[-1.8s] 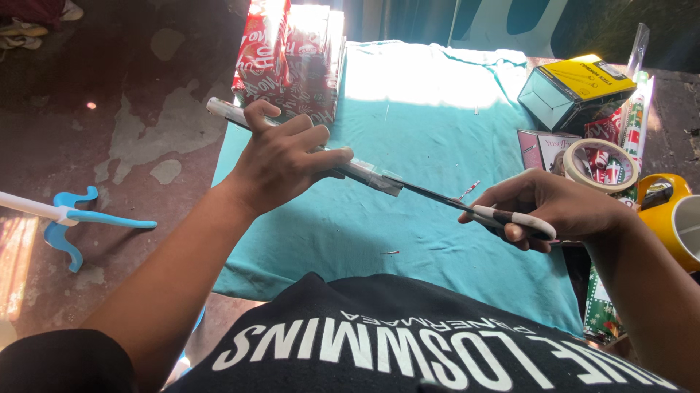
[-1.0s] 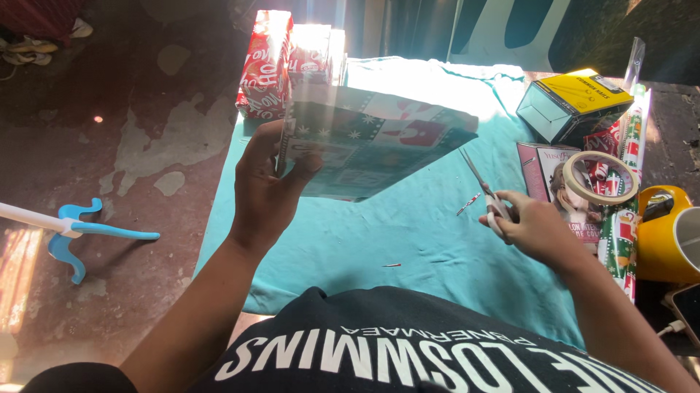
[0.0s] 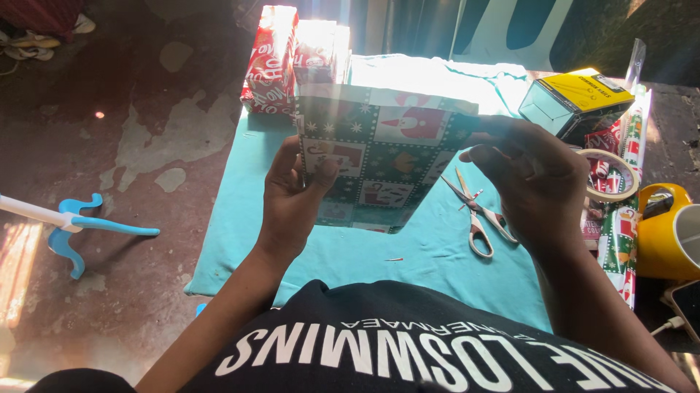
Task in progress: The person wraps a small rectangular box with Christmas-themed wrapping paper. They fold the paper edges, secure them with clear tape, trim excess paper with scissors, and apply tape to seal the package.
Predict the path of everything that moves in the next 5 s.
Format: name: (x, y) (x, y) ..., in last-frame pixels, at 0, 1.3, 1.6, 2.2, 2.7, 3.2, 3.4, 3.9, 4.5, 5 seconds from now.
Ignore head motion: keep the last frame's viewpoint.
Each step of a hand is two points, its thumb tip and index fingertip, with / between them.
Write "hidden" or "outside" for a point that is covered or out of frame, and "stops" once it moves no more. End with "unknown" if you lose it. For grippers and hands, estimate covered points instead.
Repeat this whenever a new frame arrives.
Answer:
box in green Christmas wrapping paper: (381, 156) (404, 153) (418, 169) (429, 168) (433, 185) (428, 195) (429, 196) (429, 197) (412, 191) (398, 200)
left hand: (334, 166)/(331, 144) (346, 172)/(335, 144) (360, 188)/(351, 157) (347, 155)/(383, 154) (371, 169)/(388, 168) (350, 186)/(374, 191) (332, 208)/(366, 196) (370, 218)/(382, 147) (363, 173)/(387, 176) (357, 170)/(376, 173)
right hand: (473, 154)/(477, 126) (498, 162)/(506, 146) (465, 185)/(480, 159) (495, 159)/(497, 158) (485, 164)/(478, 170) (478, 176)/(468, 182) (483, 176)/(473, 185) (484, 177)/(470, 186) (457, 173)/(501, 138) (453, 169)/(466, 166)

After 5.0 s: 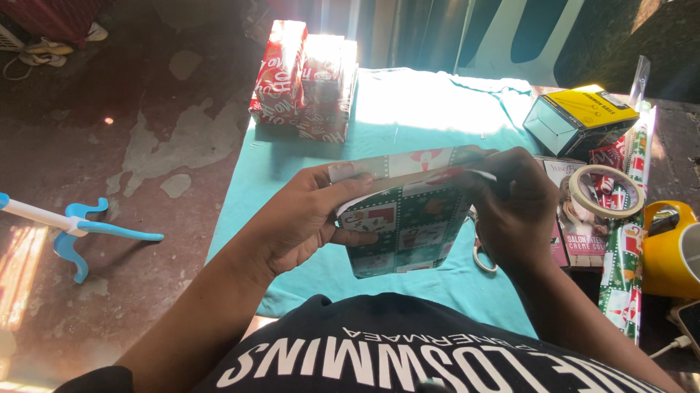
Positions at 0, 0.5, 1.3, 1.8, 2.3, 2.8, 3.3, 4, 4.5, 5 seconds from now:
box in green Christmas wrapping paper: (405, 210) (411, 207) (410, 195) (410, 188) (402, 193) (385, 199) (371, 194) (363, 182) (280, 180) (335, 217)
roll of cream tape: (606, 191) (606, 191) (606, 191) (606, 191) (606, 191) (606, 191) (606, 191) (606, 191) (606, 191) (582, 186)
left hand: (364, 179)/(383, 182) (378, 189)/(388, 178) (364, 177)/(369, 167) (355, 173)/(367, 169) (376, 179)/(368, 152) (363, 179)/(355, 169) (360, 183)/(347, 140) (344, 175)/(333, 140) (295, 191)/(326, 179) (392, 259)/(398, 221)
right hand: (459, 180)/(472, 177) (463, 169)/(478, 162) (460, 168)/(482, 126) (459, 163)/(485, 121) (464, 153)/(479, 125) (426, 165)/(434, 140) (409, 176)/(421, 159) (479, 155)/(486, 140) (507, 231)/(510, 222) (563, 192)/(573, 179)

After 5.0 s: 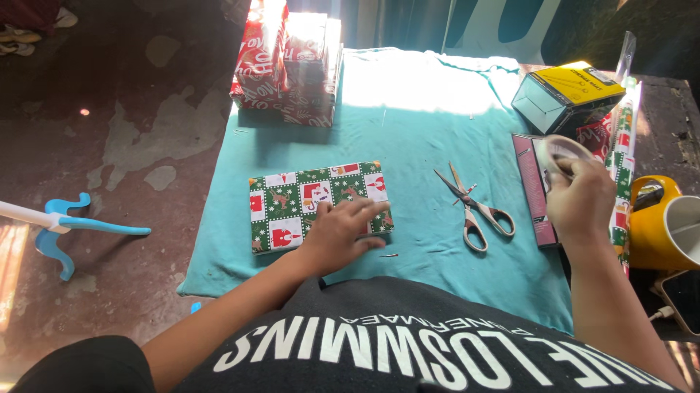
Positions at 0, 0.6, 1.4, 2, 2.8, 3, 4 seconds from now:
roll of cream tape: (567, 160) (398, 167) (372, 227) (347, 222) (382, 249) (379, 253) (381, 246)
left hand: (381, 245)/(385, 206) (393, 167)/(391, 162) (352, 172)/(357, 178) (331, 177)/(329, 168) (339, 176)/(342, 181) (352, 183)/(353, 188) (383, 184)/(380, 185)
right hand: (548, 171)/(557, 158) (400, 186)/(403, 170) (380, 225)/(377, 236) (354, 241)/(347, 217) (390, 231)/(386, 246) (391, 231)/(387, 247) (484, 235)/(485, 218)

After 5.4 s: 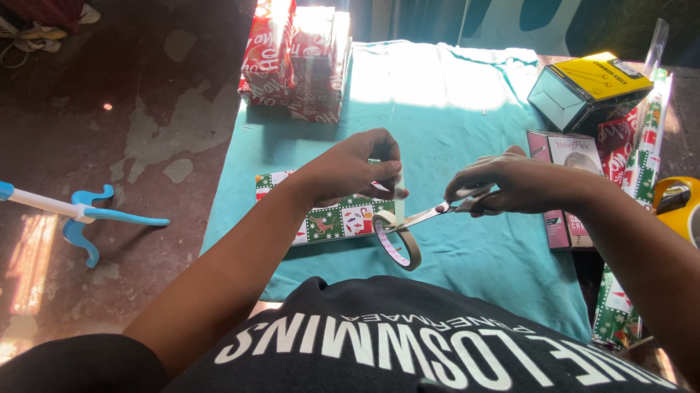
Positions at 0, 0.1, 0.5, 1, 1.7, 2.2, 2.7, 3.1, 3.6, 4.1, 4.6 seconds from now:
scissors with grey-white handles: (446, 207) (449, 209) (492, 214) (572, 175) (505, 200) (528, 168) (442, 132) (447, 190) (437, 204) (436, 208) (434, 213)
roll of cream tape: (396, 240) (398, 239) (432, 240) (489, 209) stops
strip of cream tape: hidden hidden (417, 181) (419, 167) (418, 134) (395, 124) (370, 135) (380, 153) (392, 161) (395, 168) (400, 173)
left hand: (400, 165)/(397, 164) (400, 163)/(397, 164) (406, 142)/(404, 144) (422, 176)/(417, 135) (396, 142)/(380, 113) (395, 141)/(374, 117) (385, 158)/(369, 121) (383, 181)/(380, 131) (387, 189)/(398, 143) (386, 200)/(399, 154) (388, 209)/(395, 160)
right hand: (467, 218)/(443, 199) (470, 219)/(448, 201) (519, 221)/(497, 206) (591, 206)/(589, 170) (528, 233)/(504, 197) (515, 193)/(512, 159) (430, 168)/(433, 138) (461, 224)/(446, 194) (452, 232)/(440, 206) (453, 238)/(441, 213) (449, 241)/(441, 218)

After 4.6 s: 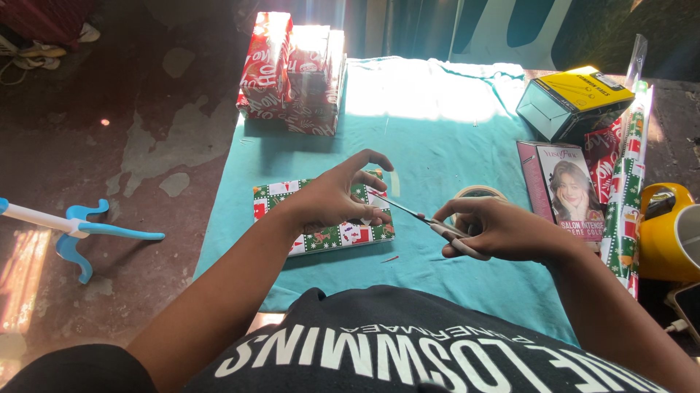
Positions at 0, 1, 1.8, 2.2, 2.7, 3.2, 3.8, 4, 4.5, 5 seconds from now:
box in green Christmas wrapping paper: (325, 218) (325, 218) (333, 203) (366, 172) (366, 174) (371, 178) (374, 175) (374, 174) stops
scissors with grey-white handles: (427, 219) (472, 201) stops
strip of cream tape: (395, 182) (380, 129) (360, 143) hidden hidden hidden hidden hidden hidden hidden
strip of cream tape: hidden (383, 206) (450, 175) (430, 117) (420, 142) (426, 141) (426, 139) stops
left hand: (383, 217)/(390, 170) (374, 196)/(361, 139) (348, 242)/(351, 148) (381, 226)/(319, 103) (387, 231)/(315, 106) (392, 233)/(320, 111) (393, 230)/(321, 110) (394, 228)/(322, 112) stops
right hand: (444, 248)/(436, 226) (389, 206)/(388, 208) (457, 190)/(458, 177) (431, 142)/(445, 108) (423, 167)/(436, 137) (423, 167)/(437, 126) stops

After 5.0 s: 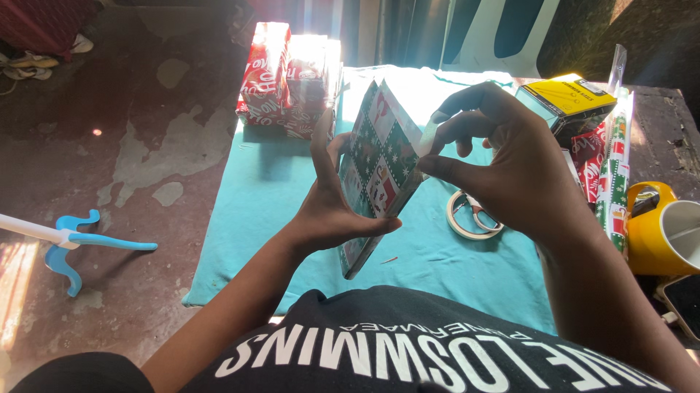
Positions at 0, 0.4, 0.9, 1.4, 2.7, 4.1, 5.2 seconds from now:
box in green Christmas wrapping paper: (378, 171) (380, 169) (387, 160) (394, 164) (354, 195) (345, 180) (356, 176)
strip of cream tape: hidden hidden hidden hidden (327, 128) (316, 107) hidden
strip of cream tape: (427, 139) (426, 146) (435, 155) (435, 160) (403, 179) (389, 170) hidden
left hand: (398, 225)/(325, 112) (398, 230)/(328, 111) (401, 238)/(335, 117) (404, 242)/(340, 122) (367, 250)/(313, 135) (362, 240)/(302, 119) (373, 248)/(307, 120)
right hand: (420, 170)/(435, 130) (421, 182)/(435, 129) (428, 196)/(436, 126) (429, 186)/(418, 140) (397, 198)/(389, 133) (383, 174)/(371, 124) (383, 162)/(366, 89)

